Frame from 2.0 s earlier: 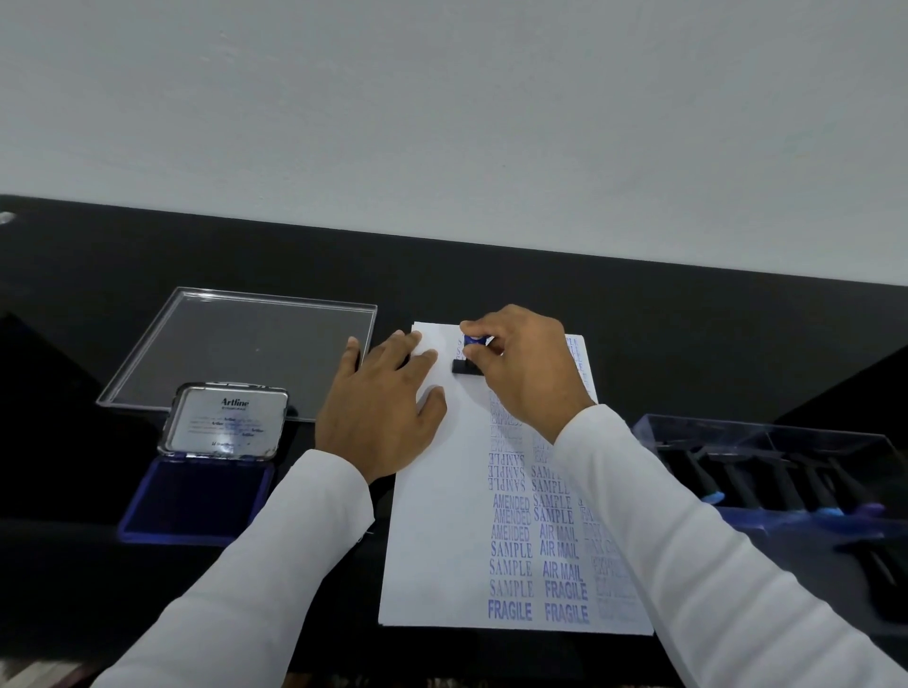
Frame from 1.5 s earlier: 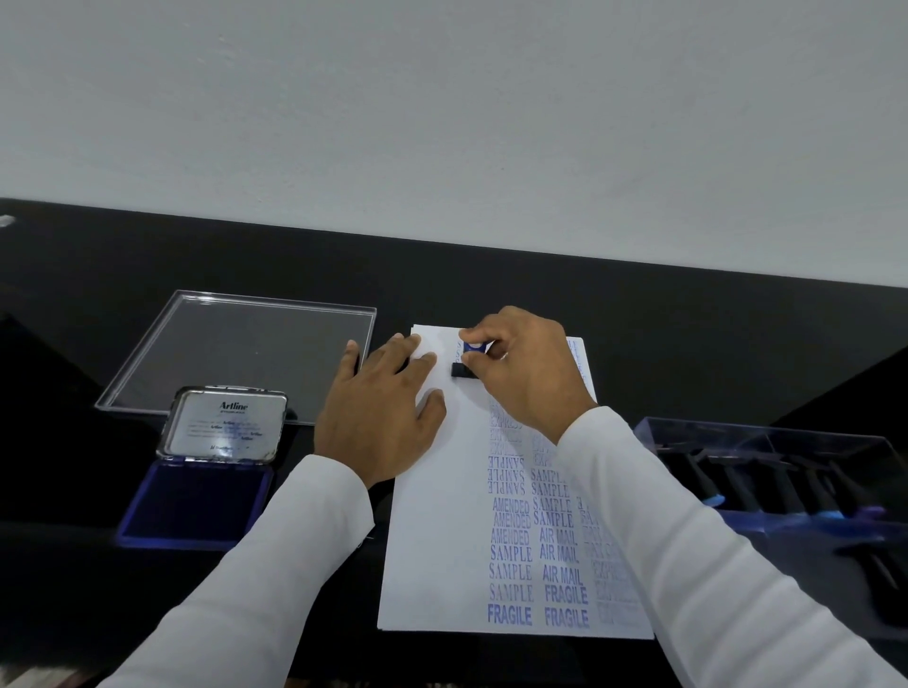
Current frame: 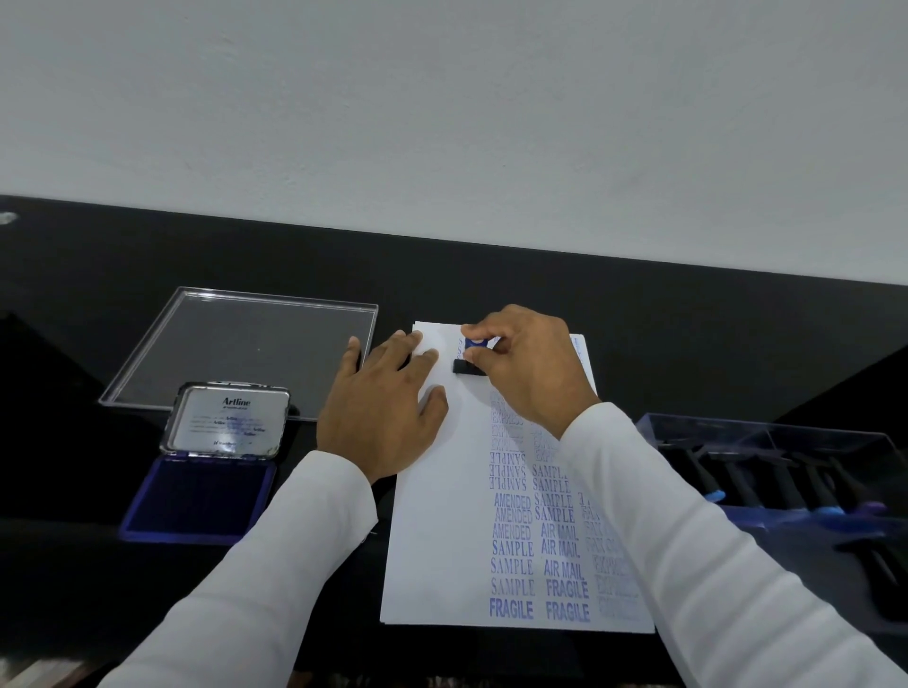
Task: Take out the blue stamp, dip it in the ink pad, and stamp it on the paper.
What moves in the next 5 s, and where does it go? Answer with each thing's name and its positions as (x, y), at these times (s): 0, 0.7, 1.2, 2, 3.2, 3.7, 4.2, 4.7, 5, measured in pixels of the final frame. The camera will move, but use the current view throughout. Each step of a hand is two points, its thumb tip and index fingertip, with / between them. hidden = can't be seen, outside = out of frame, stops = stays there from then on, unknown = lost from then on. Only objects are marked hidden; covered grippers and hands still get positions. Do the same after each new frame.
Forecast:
black rubber stamp with blue top: (472, 356) (473, 357) (473, 357) (518, 348) (523, 350) (463, 365) (254, 450) (164, 496) (172, 492)
left hand: (445, 386)/(430, 353) (445, 386)/(430, 353) (445, 386)/(430, 353) (441, 384)/(430, 349) (441, 385)/(430, 351) (392, 407)/(376, 361) (169, 524)/(150, 446) (117, 551)/(105, 475) (121, 549)/(112, 482)
right hand: (465, 346)/(465, 328) (468, 343)/(468, 327) (466, 342)/(466, 326) (549, 335)/(541, 319) (553, 340)/(545, 325) (496, 345)/(486, 330) (263, 425)/(254, 401) (156, 489)/(150, 459) (167, 479)/(160, 454)

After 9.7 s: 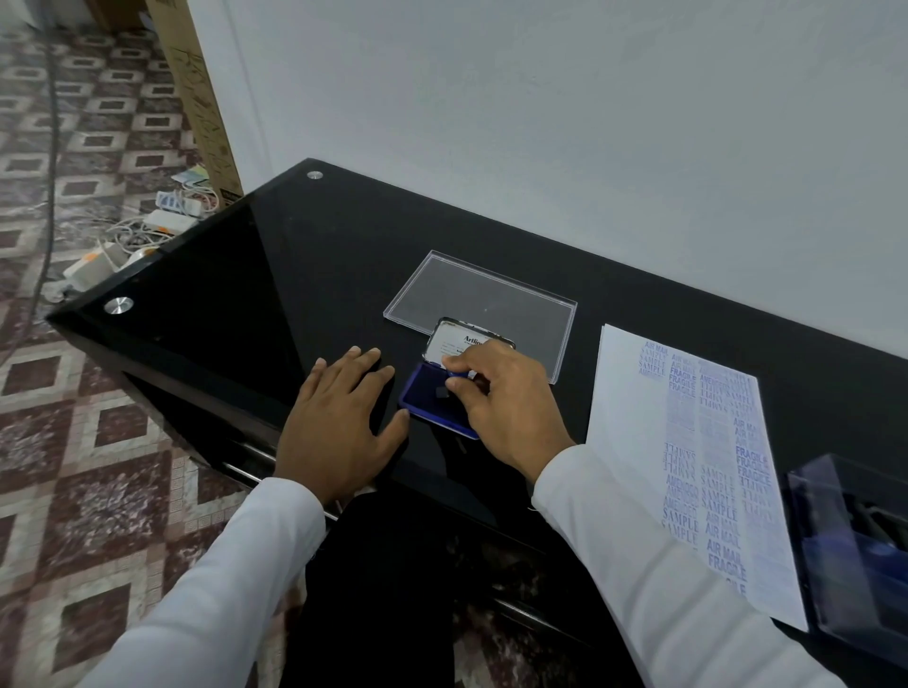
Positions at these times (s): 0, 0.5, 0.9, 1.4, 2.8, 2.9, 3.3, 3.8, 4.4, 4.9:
black rubber stamp with blue top: (455, 382) (470, 383) (588, 397) (696, 399) (666, 370) stops
left hand: (405, 408)/(389, 367) (418, 405)/(401, 355) (536, 407)/(517, 361) (619, 401)/(610, 362) (636, 381)/(619, 352) stops
right hand: (455, 377)/(450, 358) (472, 377)/(470, 351) (589, 389)/(589, 363) (703, 390)/(704, 368) (671, 357)/(671, 341) (671, 357)/(670, 341) (670, 359)/(669, 343) (672, 356)/(670, 339) (669, 358)/(668, 343) (666, 362)/(666, 348)

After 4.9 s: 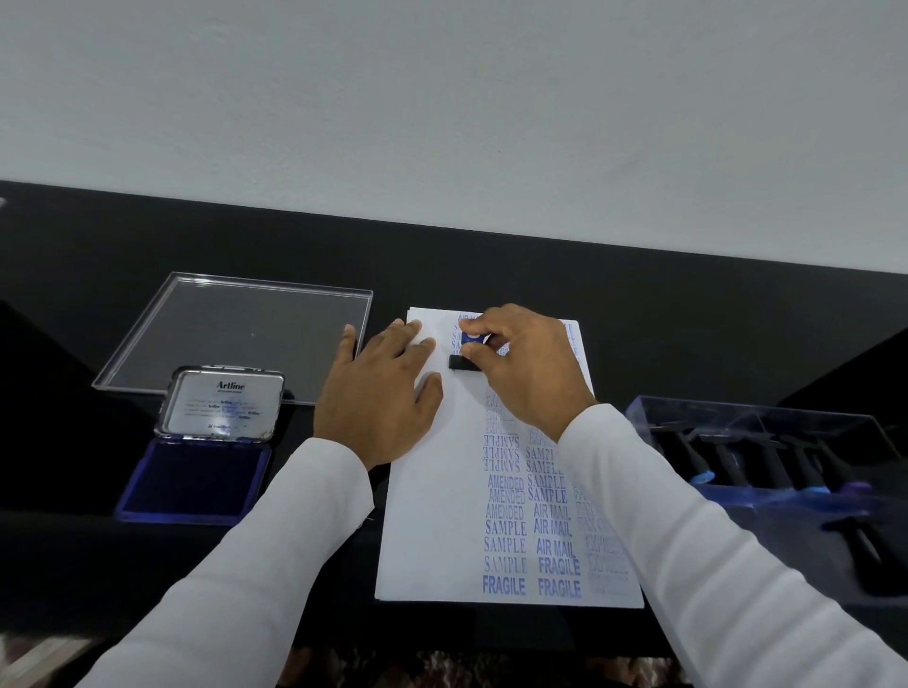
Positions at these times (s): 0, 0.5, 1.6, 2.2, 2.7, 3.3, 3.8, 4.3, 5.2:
black rubber stamp with blue top: (468, 350) (468, 352) (469, 351) (470, 348) (512, 332) (516, 335) (517, 335) (508, 335) (234, 423)
left hand: (439, 373)/(427, 342) (441, 373)/(427, 341) (439, 373)/(427, 339) (441, 372)/(429, 338) (437, 371)/(427, 337) (436, 372)/(428, 339) (439, 372)/(429, 339) (436, 367)/(427, 330) (144, 494)/(132, 418)
right hand: (464, 343)/(464, 325) (461, 346)/(464, 332) (464, 341)/(465, 329) (467, 333)/(468, 318) (525, 312)/(524, 299) (531, 314)/(525, 299) (530, 313)/(526, 300) (520, 313)/(516, 300) (242, 399)/(226, 375)

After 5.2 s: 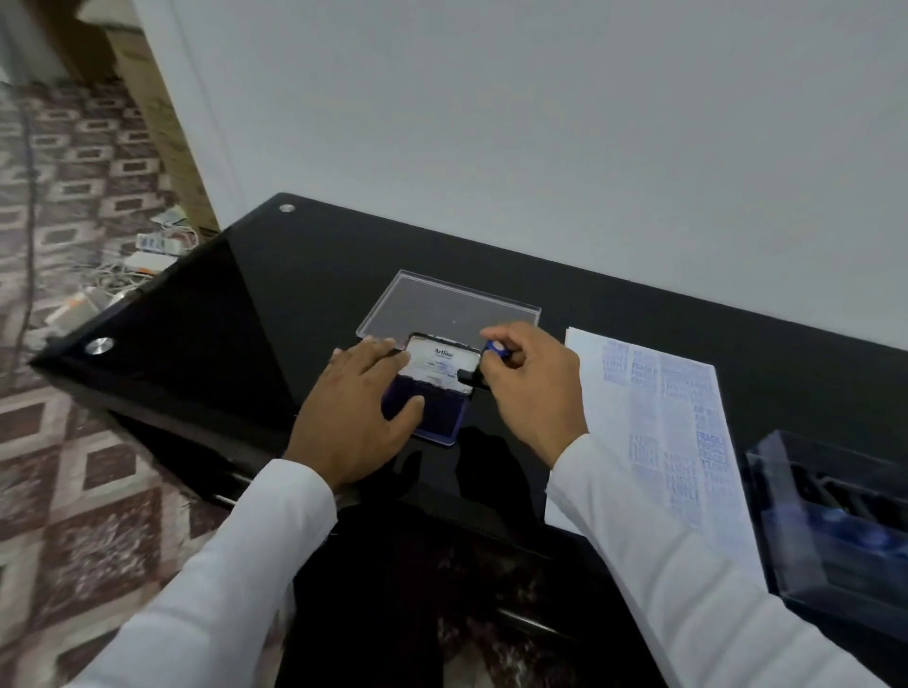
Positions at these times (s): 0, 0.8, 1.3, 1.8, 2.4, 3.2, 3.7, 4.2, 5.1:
black rubber stamp with blue top: (482, 366) (422, 389) stops
left hand: (419, 397)/(405, 353) (384, 421)/(369, 376) stops
right hand: (493, 351)/(484, 333) (420, 377)/(417, 358) (417, 379)/(414, 361) (416, 383)/(413, 366) (418, 392)/(417, 376) (418, 383)/(416, 365) (418, 392)/(420, 379) (420, 385)/(417, 366) (419, 393)/(420, 376)

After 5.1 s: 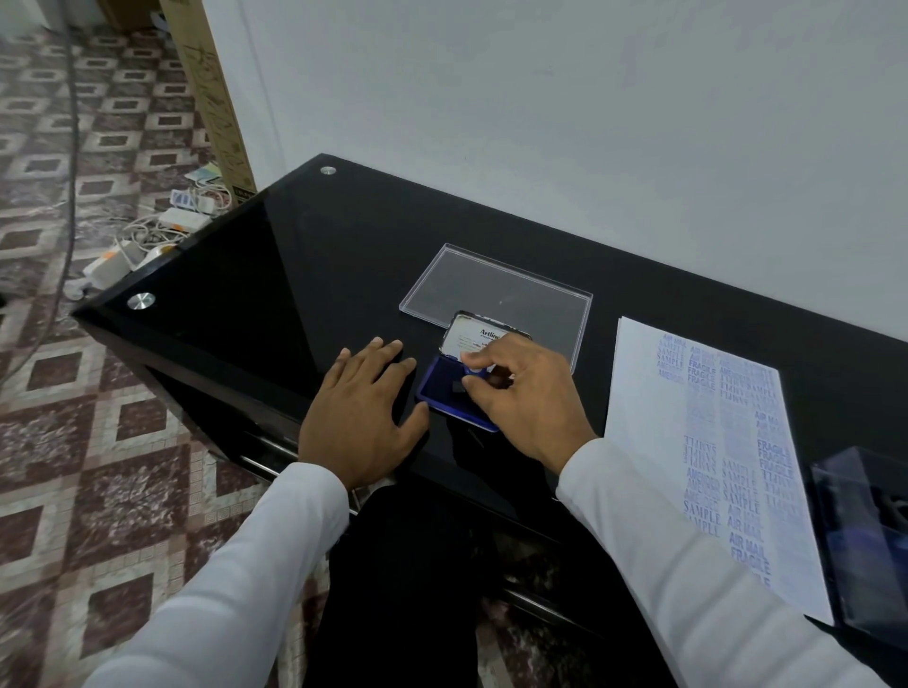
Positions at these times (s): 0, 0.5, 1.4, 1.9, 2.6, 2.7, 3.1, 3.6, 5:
black rubber stamp with blue top: (472, 377) (472, 375) (474, 375) (527, 368) (714, 390) (718, 385) (709, 367) (691, 366) (687, 368)
left hand: (426, 400)/(411, 358) (426, 399)/(411, 356) (427, 400)/(412, 356) (476, 388)/(458, 342) (638, 393)/(630, 353) (640, 389)/(632, 350) (653, 378)/(640, 346) (649, 381)/(633, 353) (649, 383)/(632, 354)
right hand: (469, 376)/(470, 357) (470, 369)/(469, 347) (473, 369)/(469, 343) (530, 363)/(531, 331) (720, 381)/(722, 359) (724, 376)/(726, 356) (716, 358)/(715, 341) (695, 357)/(694, 341) (688, 357)/(689, 341)

